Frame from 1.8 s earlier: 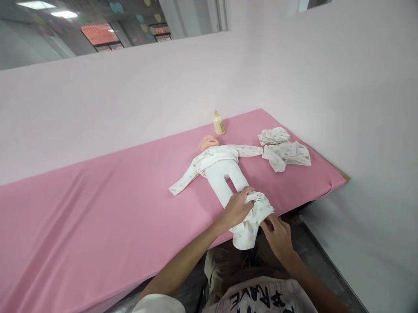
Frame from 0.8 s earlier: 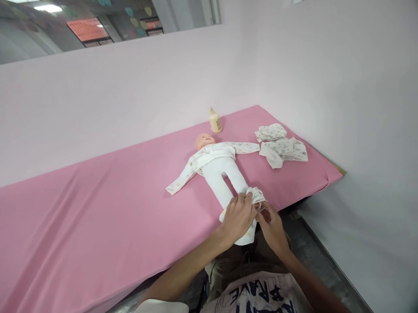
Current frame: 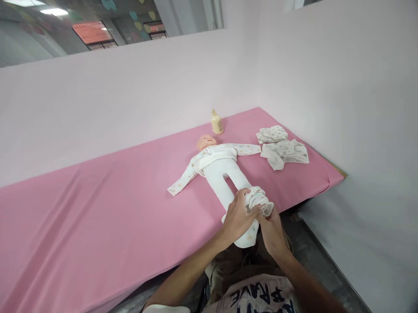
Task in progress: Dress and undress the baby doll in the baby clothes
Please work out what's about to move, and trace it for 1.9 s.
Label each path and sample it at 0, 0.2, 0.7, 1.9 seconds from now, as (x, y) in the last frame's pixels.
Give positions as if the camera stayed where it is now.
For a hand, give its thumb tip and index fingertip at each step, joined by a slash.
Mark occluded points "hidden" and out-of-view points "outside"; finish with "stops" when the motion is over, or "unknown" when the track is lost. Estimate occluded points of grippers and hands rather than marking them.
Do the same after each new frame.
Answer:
left hand: (258, 206)/(250, 192) (253, 201)/(252, 192) (260, 206)/(256, 196) (249, 206)/(251, 191)
right hand: (255, 208)/(258, 205) (256, 207)/(258, 205) (259, 197)/(261, 201) (263, 207)/(259, 194)

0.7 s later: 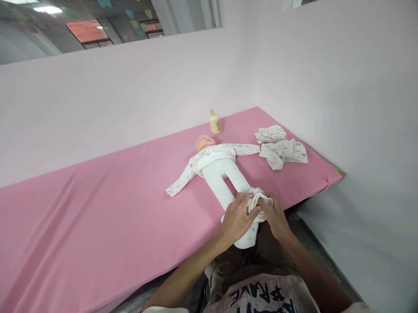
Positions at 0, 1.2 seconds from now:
left hand: (259, 207)/(255, 197) (248, 207)/(250, 192)
right hand: (258, 198)/(260, 202) (262, 208)/(258, 194)

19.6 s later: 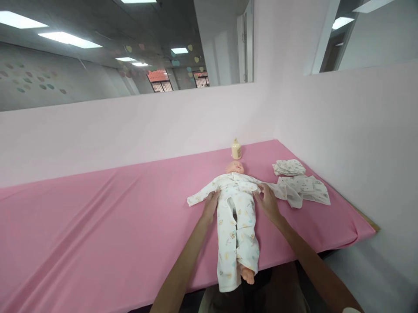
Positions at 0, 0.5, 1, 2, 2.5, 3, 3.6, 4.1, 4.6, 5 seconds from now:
white printed baby pants: (236, 233) (238, 240) (239, 241) (241, 254) (241, 241) stops
white printed baby shirt: (235, 184) (234, 189) (234, 189) (234, 189) (234, 193) (235, 194) (234, 188) stops
right hand: (255, 191)/(256, 186) (258, 206)/(252, 204) (259, 209)/(262, 215) (241, 216)/(242, 223) (233, 178)/(233, 176) (236, 179)/(238, 178) (236, 176)/(239, 179) (235, 184)/(240, 184) (233, 185)/(237, 186) (234, 181)/(239, 182)

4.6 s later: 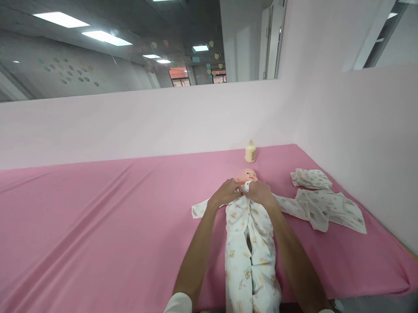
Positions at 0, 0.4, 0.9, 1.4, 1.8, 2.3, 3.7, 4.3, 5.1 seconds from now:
baby doll: (248, 214) (248, 214) (248, 214) (248, 214) (248, 214) (248, 214) (249, 215) (254, 216) (258, 217)
white printed baby shirt: (247, 197) (248, 196) (249, 195) (250, 196) (251, 197) (251, 198) (244, 205) (241, 207) hidden
left hand: (242, 193)/(241, 196) (245, 192)/(247, 196) (237, 194)/(232, 196) (246, 201)/(242, 202) (246, 205)/(239, 208) (242, 201)/(248, 207) (208, 195)/(208, 199) (200, 206)/(202, 206) unknown
right hand: (246, 192)/(250, 194) (248, 189)/(254, 191) (251, 204)/(251, 206) (254, 206)/(253, 209) (256, 205)/(257, 208) (252, 208)/(253, 214) (225, 203)/(223, 194) (233, 200)/(230, 190) (219, 202)/(221, 195)

